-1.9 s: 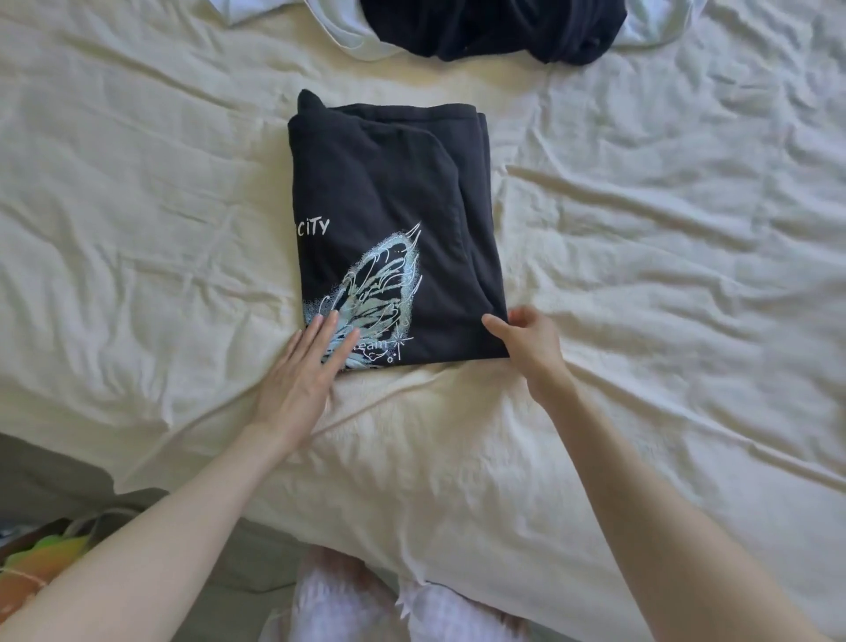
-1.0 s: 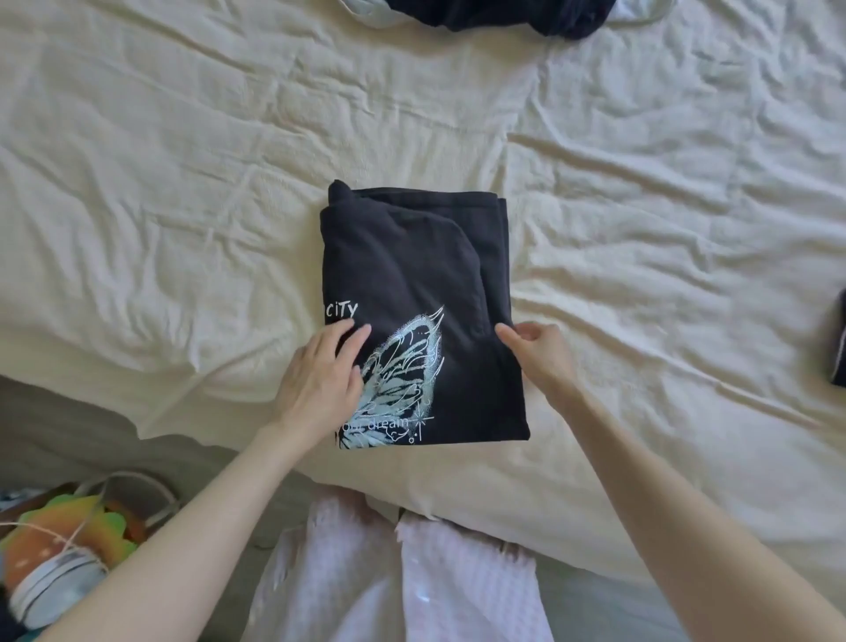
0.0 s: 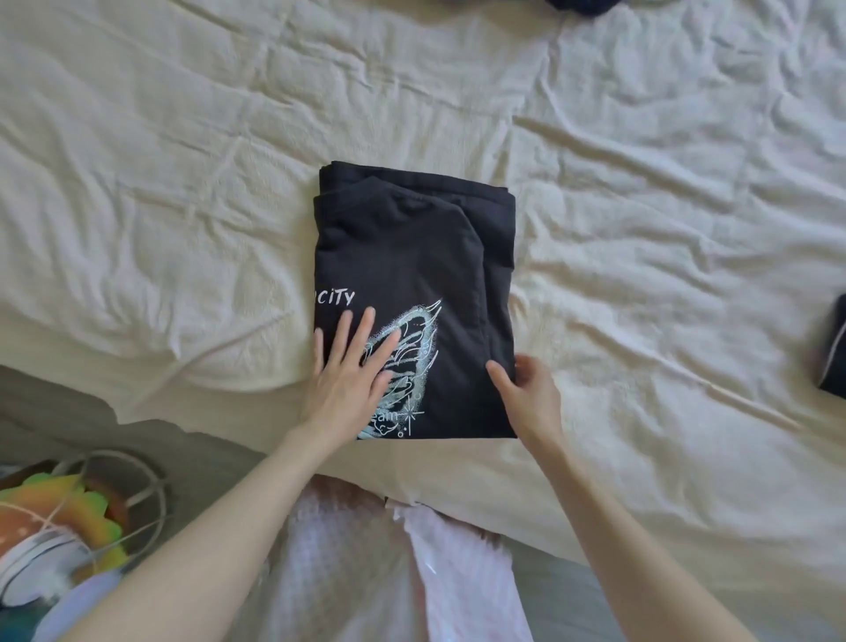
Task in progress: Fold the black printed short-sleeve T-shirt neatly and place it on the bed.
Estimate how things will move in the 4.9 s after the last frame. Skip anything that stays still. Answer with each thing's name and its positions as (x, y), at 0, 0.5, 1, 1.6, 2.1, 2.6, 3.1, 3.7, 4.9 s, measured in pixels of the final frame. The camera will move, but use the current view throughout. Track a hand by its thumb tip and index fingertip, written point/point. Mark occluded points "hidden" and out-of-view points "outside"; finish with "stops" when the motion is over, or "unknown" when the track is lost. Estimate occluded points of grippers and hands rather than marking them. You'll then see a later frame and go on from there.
black T-shirt with butterfly print: (415, 304) (416, 302) (414, 321) (412, 267) (413, 273) (413, 278) (408, 277) (437, 415) outside
left hand: (386, 369)/(393, 325) (334, 404)/(336, 406) (314, 410)/(314, 417) (340, 239)/(350, 241) (404, 273)/(395, 227) (332, 272)/(312, 241) (334, 269)/(339, 262) (346, 428)/(358, 415) outside
right hand: (490, 360)/(500, 368) (495, 397)/(494, 400) (516, 404)/(530, 409) (502, 225)/(502, 219) (442, 278)/(456, 237) (505, 264)/(521, 253) (501, 274)/(495, 280) (569, 502)/(552, 495) outside

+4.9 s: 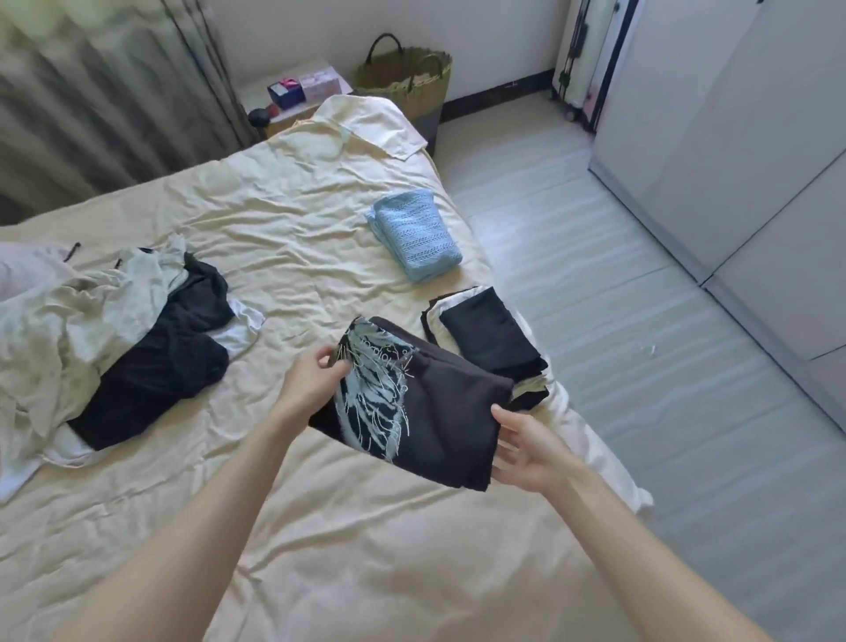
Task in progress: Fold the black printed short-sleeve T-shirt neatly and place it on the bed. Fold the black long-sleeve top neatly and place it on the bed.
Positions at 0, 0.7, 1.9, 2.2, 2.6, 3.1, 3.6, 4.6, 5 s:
black T-shirt with butterfly print: (412, 404) (421, 217) (410, 239) stops
black long-sleeve top: (145, 380) (145, 380) (145, 380) (145, 380) (145, 380) (126, 386) (49, 375) hidden hidden
left hand: (349, 360)/(350, 357) (398, 158)/(398, 149) (269, 453)/(249, 428) (226, 478)/(186, 450) (235, 478)/(191, 447) (235, 481)/(191, 445) (76, 425)/(91, 403) unknown
right hand: (483, 410)/(478, 417) (445, 237)/(440, 238) (325, 373)/(319, 350) (256, 402)/(248, 382) (152, 366)/(155, 338) (197, 363)/(184, 370) (123, 341)/(106, 350) unknown

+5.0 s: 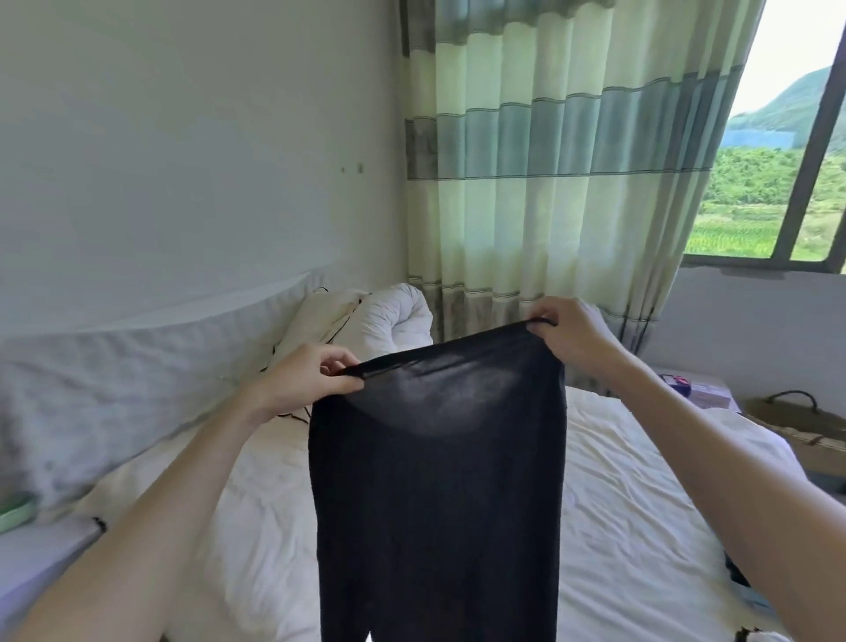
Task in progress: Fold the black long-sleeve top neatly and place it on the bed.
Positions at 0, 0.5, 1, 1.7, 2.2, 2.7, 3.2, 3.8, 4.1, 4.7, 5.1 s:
black long-sleeve top: (439, 496) (395, 459) (407, 520) (430, 609) outside outside (355, 551) (384, 546) (388, 570) (383, 600) (381, 600)
left hand: (364, 383)/(365, 381) (274, 360)/(290, 353) (290, 423)/(311, 404) (279, 538)/(293, 523) (216, 576)/(212, 588) (147, 459)/(157, 453) (287, 415)/(283, 412) (352, 436)/(345, 436) (353, 469)/(354, 458) (302, 633)/(294, 638) outside
right hand: (532, 322)/(521, 321) (493, 335)/(494, 335) (498, 369)/(507, 377) (540, 410)/(538, 418) (559, 521)/(560, 524) (557, 459)/(569, 461) (456, 422)/(476, 438) (441, 441)/(454, 454) (443, 472)/(451, 471) outside outside

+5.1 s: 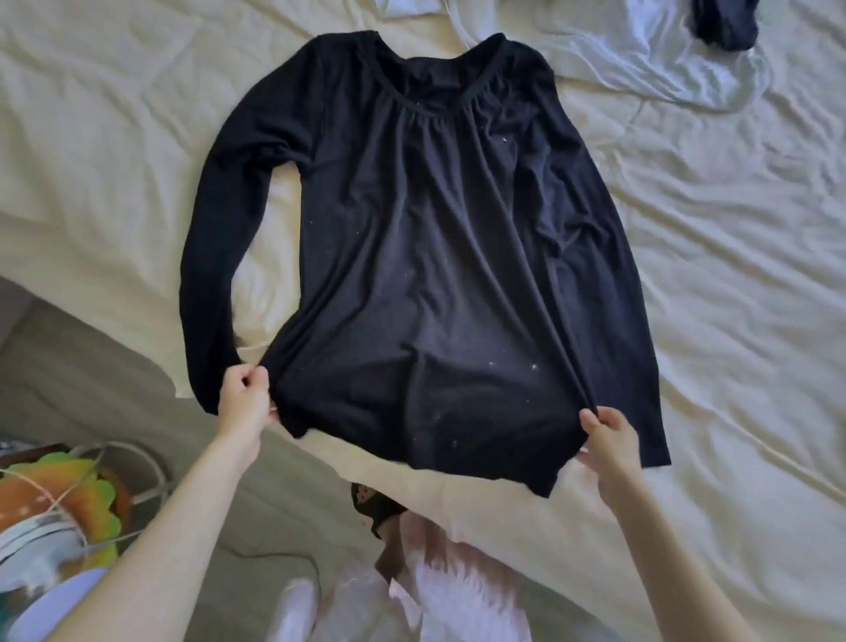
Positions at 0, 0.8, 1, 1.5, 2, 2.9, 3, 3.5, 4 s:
black long-sleeve top: (426, 271) (424, 289) (424, 299) (426, 297) (435, 280) (444, 256) (429, 258) (415, 271) (413, 254)
left hand: (258, 367)/(261, 362) (256, 422)/(273, 435) (272, 457)/(272, 441) (267, 491)/(272, 478) (453, 432)/(466, 384) (527, 312)/(554, 304) (445, 322)/(471, 318) (493, 178)/(461, 147) (470, 105)/(458, 92)
right hand: (584, 412)/(578, 416) (574, 439)/(578, 451) (564, 454)/(568, 463) (582, 497)/(574, 500) (634, 404)/(656, 400) (630, 359)/(615, 356) (611, 331)/(594, 332) (541, 220)/(520, 240) (531, 191)/(510, 220)

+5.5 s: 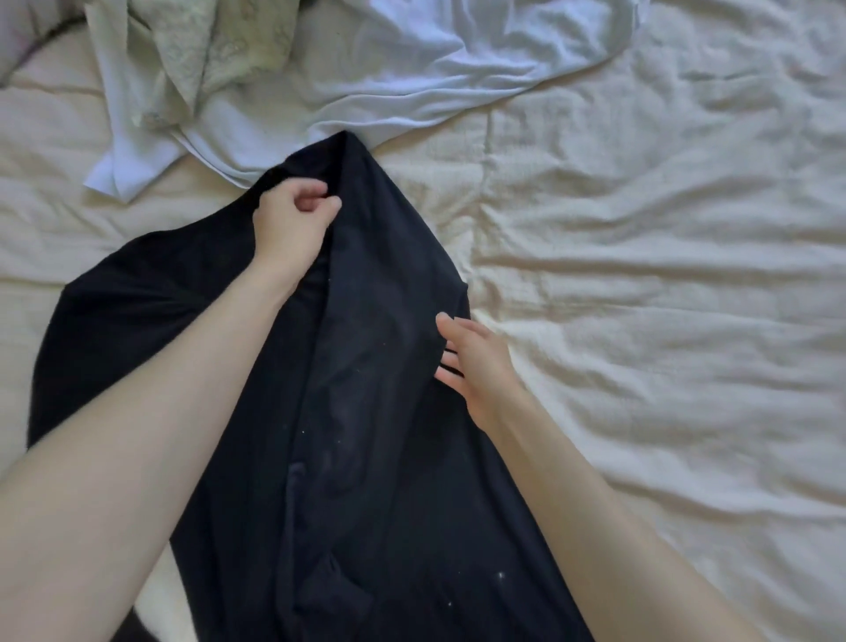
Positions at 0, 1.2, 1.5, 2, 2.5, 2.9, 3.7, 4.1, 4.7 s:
black long-sleeve top: (330, 424) (301, 478) (303, 486) (290, 518) (280, 531) (264, 506) (275, 499) (276, 502) (324, 488)
left hand: (338, 198)/(330, 185) (284, 595)/(281, 600) (256, 605)/(261, 600) outside outside (114, 622)/(103, 636) (101, 614)/(95, 575) (100, 614)/(100, 589) (328, 637)/(310, 560)
right hand: (435, 319)/(438, 324) (313, 632)/(314, 641) (307, 609)/(323, 639) outside outside/(272, 599) (237, 592)/(241, 521) (251, 578)/(246, 514) (254, 578)/(251, 514) (394, 608)/(396, 559)

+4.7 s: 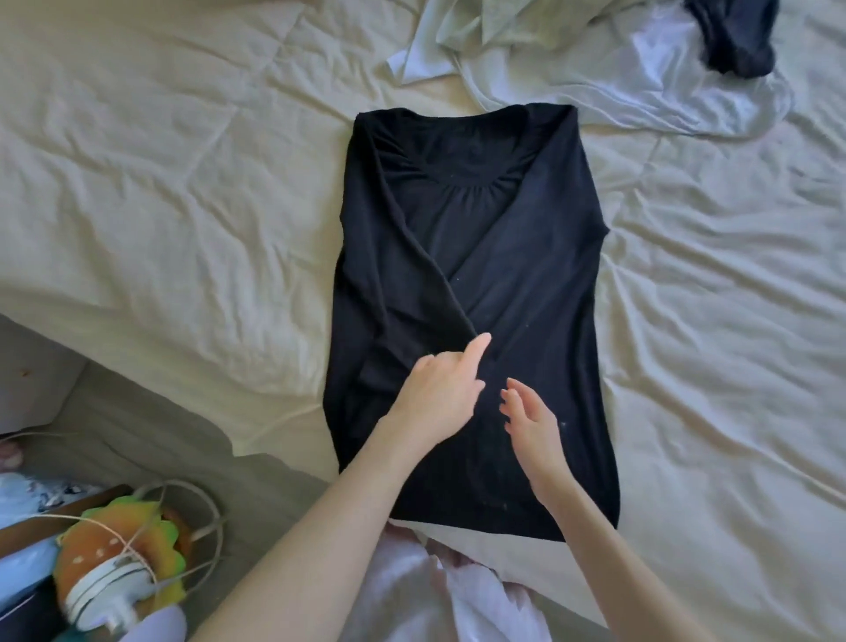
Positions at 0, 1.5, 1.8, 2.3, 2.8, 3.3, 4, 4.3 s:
black long-sleeve top: (469, 311) (458, 301) (457, 303) (455, 298) (449, 298) (447, 297) (468, 312) (468, 312)
left hand: (480, 371)/(483, 324) (530, 435)/(545, 414) (474, 432)/(493, 403) (499, 381)/(494, 362) (468, 404)/(490, 374) (472, 391)/(484, 370) (353, 341)/(349, 320) (365, 293)/(339, 258)
right hand: (507, 390)/(504, 374) (569, 392)/(556, 385) (544, 437)/(551, 409) (518, 484)/(523, 408) (599, 430)/(581, 430) (575, 419)/(580, 418) (498, 299)/(495, 296) (419, 208)/(422, 207)

